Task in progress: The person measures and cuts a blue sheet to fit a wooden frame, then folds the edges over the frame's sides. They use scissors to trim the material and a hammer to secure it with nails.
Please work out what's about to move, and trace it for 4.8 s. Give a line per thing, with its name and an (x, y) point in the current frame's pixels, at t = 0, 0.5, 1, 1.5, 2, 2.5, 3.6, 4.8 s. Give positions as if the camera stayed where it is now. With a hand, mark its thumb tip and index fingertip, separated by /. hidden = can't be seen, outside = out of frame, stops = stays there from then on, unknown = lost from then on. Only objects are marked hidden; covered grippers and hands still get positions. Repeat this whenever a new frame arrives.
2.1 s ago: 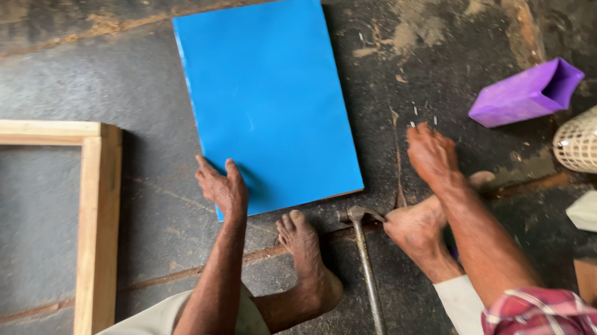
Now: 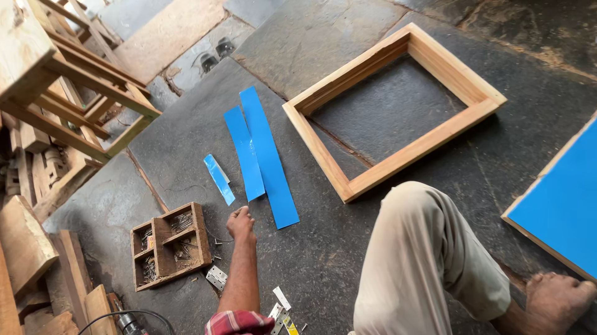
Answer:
medium-length blue sheet strip: (245, 154) (236, 159) (234, 157) (491, 126) outside outside stops
left hand: (248, 205)/(245, 206) (243, 197)/(242, 198) (225, 187)/(223, 186) (408, 167)/(412, 162) (517, 239)/(514, 238) (499, 218)/(496, 217) (500, 220)/(496, 220) (501, 224)/(499, 223)

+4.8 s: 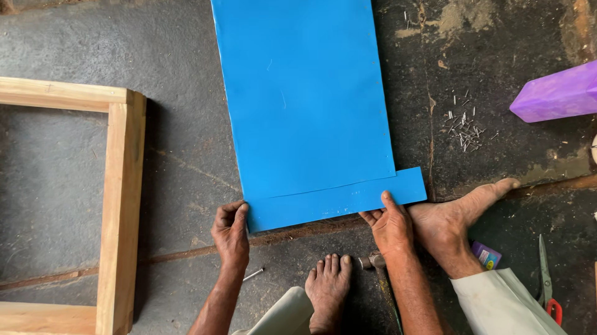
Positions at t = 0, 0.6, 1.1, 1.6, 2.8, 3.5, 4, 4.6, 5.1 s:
medium-length blue sheet strip: (336, 202) (340, 196) (347, 197) (342, 198) (333, 192) (335, 190) (341, 182) stops
left hand: (243, 209)/(243, 207) (252, 221)/(252, 221) (255, 216)/(256, 216) (251, 209)/(253, 208) (245, 206)/(244, 204) (238, 146)/(247, 134) (358, 145)/(356, 144) stops
right hand: (387, 193)/(380, 187) (386, 189)/(383, 183) (392, 189)/(389, 183) (389, 192)/(382, 188) (359, 198)/(355, 175) (367, 196)/(352, 174) (407, 187)/(421, 163) (416, 164)/(418, 159) (414, 164)/(421, 151)

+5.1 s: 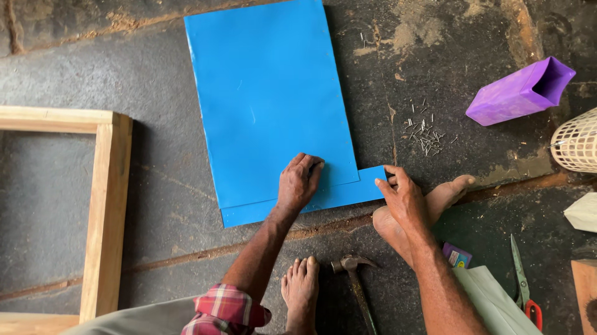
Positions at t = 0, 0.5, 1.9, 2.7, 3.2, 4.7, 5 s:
medium-length blue sheet strip: (307, 200) (306, 221) (293, 242) (308, 209) (305, 209) (307, 204) (309, 202)
left hand: (319, 164)/(319, 164) (218, 194)/(218, 194) (228, 264)/(225, 265) (226, 224)/(226, 227) (224, 224)/(228, 223) stops
right hand: (379, 181)/(387, 168) (373, 207)/(378, 193) (356, 216)/(359, 214) (382, 190)/(379, 187) (382, 192)/(379, 191) (385, 178)/(382, 175) (389, 173)/(386, 171)

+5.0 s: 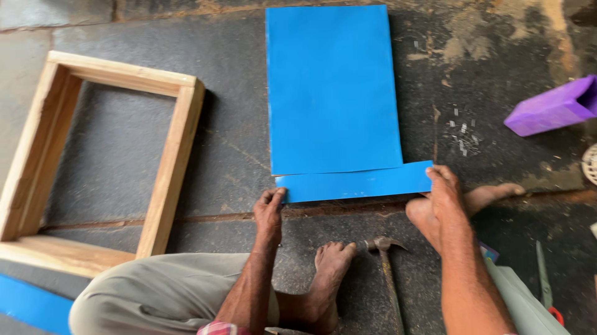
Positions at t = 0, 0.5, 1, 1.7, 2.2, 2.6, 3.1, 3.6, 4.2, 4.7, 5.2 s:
right hand: (429, 169)/(426, 168) (426, 170)/(424, 169) (428, 170)/(426, 169) (434, 171)/(433, 171) (432, 176)/(432, 176) (429, 174)/(428, 172) (426, 173)/(424, 174) (442, 163)/(434, 162) (430, 176)/(427, 176) (429, 175)/(425, 175) (433, 178)/(434, 179)

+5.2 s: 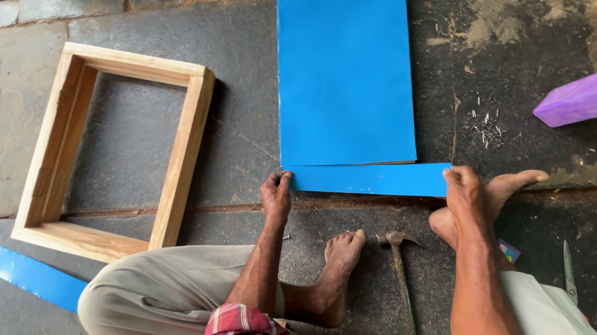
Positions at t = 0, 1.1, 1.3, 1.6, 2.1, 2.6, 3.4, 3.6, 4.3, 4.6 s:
medium-length blue sheet strip: (368, 180) (373, 180) (372, 182) (371, 181) (367, 183) (359, 176) (358, 174) (359, 172) (347, 177) (347, 177)
red-handled scissors: (571, 287) (571, 287) (571, 287) (571, 287) (571, 287) (571, 287) (571, 287) (571, 287) (571, 287) (561, 300)
left hand: (288, 173)/(289, 174) (296, 178)/(297, 178) (294, 177)/(295, 178) (292, 175)/(292, 177) (286, 173)/(287, 173) (284, 173)/(286, 174) (294, 201)/(294, 200) (307, 220)/(305, 217) (341, 220)/(334, 216) (358, 224)/(352, 222)
right hand: (447, 170)/(449, 171) (453, 174)/(465, 173) (450, 174)/(469, 170) (479, 169)/(489, 180) (443, 181)/(442, 179) (443, 170)/(439, 171) (441, 168)/(436, 167) (449, 170)/(449, 164) (442, 275)/(451, 257) outside/(565, 330)

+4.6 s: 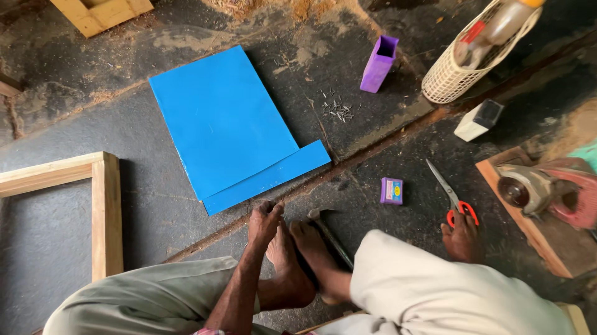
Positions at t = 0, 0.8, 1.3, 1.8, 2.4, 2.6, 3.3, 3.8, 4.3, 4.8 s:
medium-length blue sheet strip: (268, 179) (271, 180) (274, 173) (276, 175) (272, 176) (274, 180) (313, 179) (292, 185) (276, 161) (221, 148)
red-handled scissors: (453, 197) (440, 174) (440, 174) (449, 183) (446, 191) (431, 202) (382, 207) (400, 205) (405, 189) (305, 204)
left hand: (281, 204)/(280, 208) (282, 184)/(289, 187) (286, 186)/(290, 189) (287, 182)/(291, 185) (285, 181)/(290, 184) (285, 184)/(290, 187) (304, 191)/(319, 190) (296, 196)/(302, 198) (270, 167)/(275, 172) (227, 194)/(234, 203)
right hand: (443, 226)/(455, 211) (416, 193)/(427, 177) (321, 144)/(325, 129) (447, 206)/(463, 195) (446, 215)/(459, 212) (432, 225)/(429, 220) (339, 244)/(334, 235) (318, 241)/(315, 227) (295, 240)/(291, 224) (311, 232)/(305, 222)

